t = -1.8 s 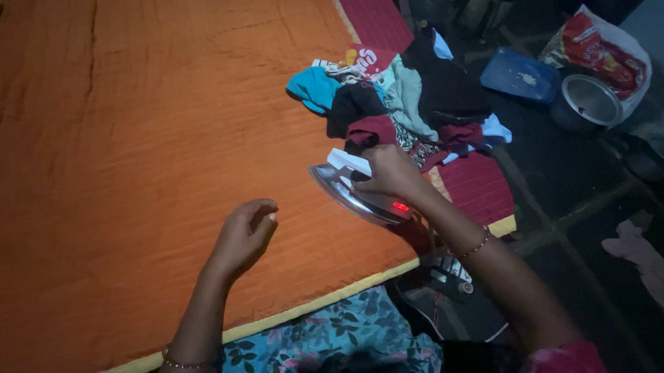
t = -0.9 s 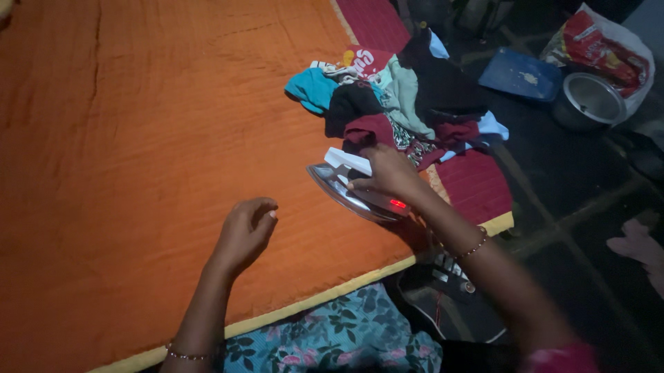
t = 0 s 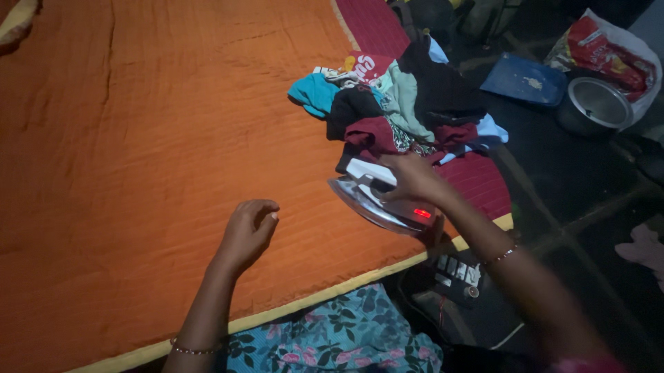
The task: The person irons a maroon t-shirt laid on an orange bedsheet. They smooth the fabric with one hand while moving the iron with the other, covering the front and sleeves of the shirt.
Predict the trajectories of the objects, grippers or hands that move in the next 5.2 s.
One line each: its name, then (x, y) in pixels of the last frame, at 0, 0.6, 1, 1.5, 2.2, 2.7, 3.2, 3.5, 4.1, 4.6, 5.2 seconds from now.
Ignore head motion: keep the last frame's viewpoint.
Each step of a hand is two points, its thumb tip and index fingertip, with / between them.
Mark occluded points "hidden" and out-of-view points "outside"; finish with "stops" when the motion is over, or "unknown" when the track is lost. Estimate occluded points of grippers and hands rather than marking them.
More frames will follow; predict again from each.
white electric iron: (384, 198) (404, 202) (406, 219) stops
maroon printed t-shirt: (386, 138) (386, 138) (386, 138) (388, 158) (337, 109) (353, 85) (305, 112) (249, 130) (272, 155) (207, 87) (236, 198)
pile of mixed clothes: (395, 102) (395, 102) (395, 102) (387, 114) (363, 74) (376, 79) stops
left hand: (275, 214)/(274, 208) (276, 214)/(274, 206) (312, 178)/(306, 167) (368, 149)/(337, 115) (321, 117)/(301, 92) (310, 122)/(297, 103) (280, 102)/(285, 98) (225, 104)/(230, 86) (184, 201)/(183, 168) (60, 103)/(56, 73) (172, 288)/(177, 268)
right hand: (384, 202)/(382, 170) (414, 202)/(402, 174) (447, 122)/(478, 67) (415, 142)/(418, 102) (383, 99)/(385, 93) (362, 66)/(362, 58) (307, 60)/(327, 36) (300, 103)/(284, 72) (336, 80)/(335, 73) outside (371, 216)/(353, 209)

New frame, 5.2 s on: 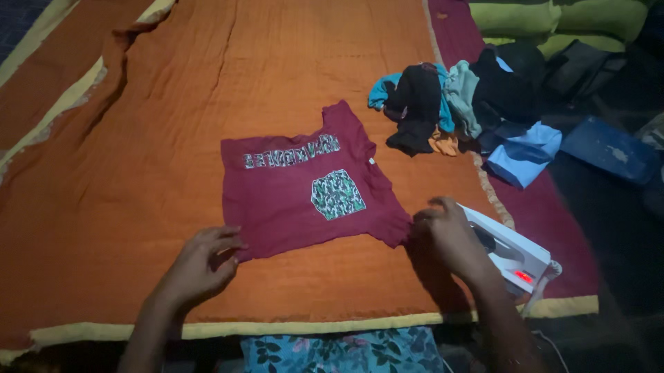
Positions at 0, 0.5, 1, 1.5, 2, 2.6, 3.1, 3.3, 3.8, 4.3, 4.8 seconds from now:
white electric iron: (496, 252) (484, 249) (477, 171) (356, 204) (386, 205) (468, 220) (475, 223) stops
left hand: (234, 259)/(241, 242) (283, 207)/(274, 187) (302, 211)/(287, 182) (277, 203)/(257, 180) (278, 201)/(257, 178) (274, 195)/(252, 174) (241, 149)/(230, 150) (231, 142)/(226, 143) (221, 137)/(204, 124) (286, 170)/(263, 147) (263, 185)/(233, 160)
right hand: (430, 236)/(413, 225) (453, 217)/(478, 223) (467, 139)/(487, 132) (324, 182)/(344, 171) (357, 180)/(376, 169) (440, 186)/(462, 187) (358, 129)/(363, 123) (354, 123)/(365, 113) (354, 122)/(365, 113) (318, 174)/(340, 151) (358, 224)/(377, 194)

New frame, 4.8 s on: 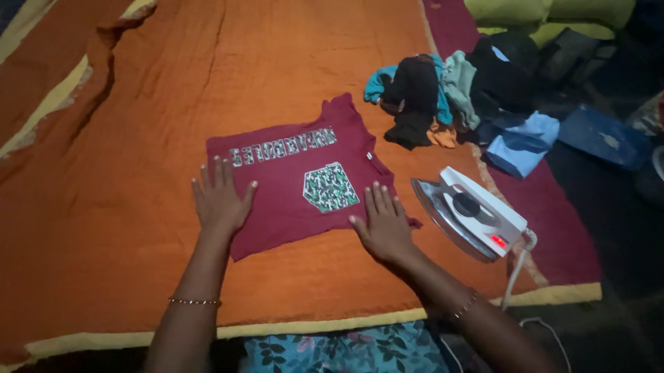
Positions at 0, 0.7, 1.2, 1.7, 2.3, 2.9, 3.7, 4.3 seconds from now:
white electric iron: (470, 213) (470, 213) (461, 214) (450, 202) (440, 214) (437, 222) (454, 239) (417, 221)
left hand: (255, 183)/(224, 159) (371, 245)/(372, 233) (376, 256)/(376, 240) (373, 255)/(374, 251) (373, 261)/(374, 258) (371, 263)/(372, 258) (354, 236)/(355, 224) (342, 226)/(341, 222)
right hand: (352, 218)/(371, 187) (395, 239)/(396, 233) (448, 178)/(463, 165) (430, 180)/(449, 176) (409, 209)/(425, 194) (408, 224)/(422, 202) (423, 233)/(436, 209) (392, 224)/(405, 204)

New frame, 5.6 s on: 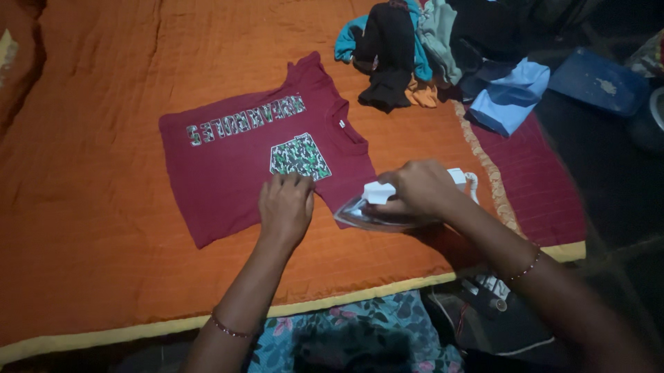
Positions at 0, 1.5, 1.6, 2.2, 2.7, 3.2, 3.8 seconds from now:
white electric iron: (400, 204) (396, 208) (399, 205) (398, 208) (379, 207) (399, 199) (401, 198)
right hand: (369, 211)/(385, 187) (366, 218)/(383, 194) (369, 213)/(384, 189) (368, 219)/(386, 193) (351, 219)/(363, 190) (368, 204)/(382, 179) (369, 194)/(389, 176)

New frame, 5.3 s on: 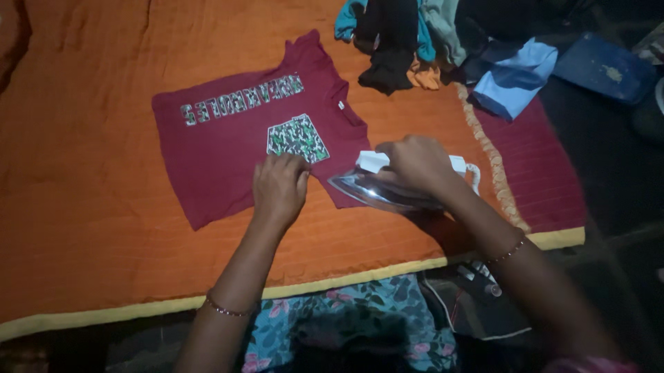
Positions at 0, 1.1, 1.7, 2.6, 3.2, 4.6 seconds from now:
white electric iron: (396, 182) (395, 161) (394, 169) (385, 164) (388, 154) (375, 164)
left hand: (307, 172)/(304, 169) (369, 242)/(360, 210) (366, 237)/(359, 215) (317, 142)/(312, 124) (309, 147)/(306, 124) (181, 146)/(164, 145)
right hand: (373, 177)/(379, 155) (367, 150)/(384, 132) (372, 166)/(381, 141) (367, 154)/(370, 138) (366, 142)/(375, 128) (360, 162)/(359, 136)

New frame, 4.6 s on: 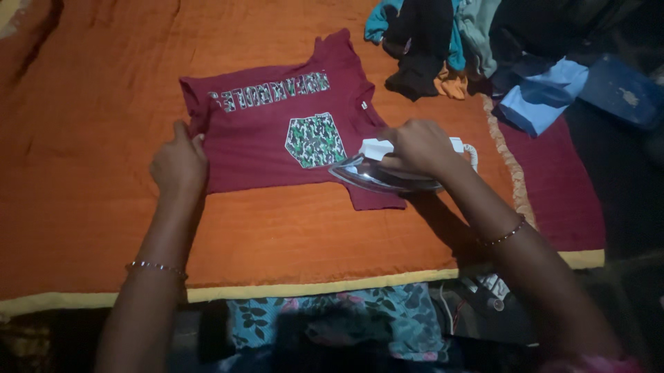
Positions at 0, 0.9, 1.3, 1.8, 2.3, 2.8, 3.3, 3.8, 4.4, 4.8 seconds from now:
white electric iron: (396, 168) (388, 159) (391, 160) (389, 157) (410, 160) (411, 168) (390, 167) (381, 164) (374, 166) (364, 165)
left hand: (200, 135)/(183, 133) (301, 176)/(302, 172) (295, 170)/(293, 167) (315, 184)/(311, 176) (316, 194)/(312, 192) (308, 192)/(310, 190) (307, 198)/(307, 196) (296, 196)/(295, 191) (283, 197)/(284, 193) (278, 199)/(279, 193)
right hand: (381, 164)/(382, 138) (373, 149)/(374, 130) (373, 158)/(375, 132) (376, 147)/(375, 127) (392, 146)/(400, 129) (397, 163)/(398, 140) (376, 165)/(371, 140) (364, 164)/(364, 140) (359, 170)/(357, 145) (349, 163)/(345, 140)

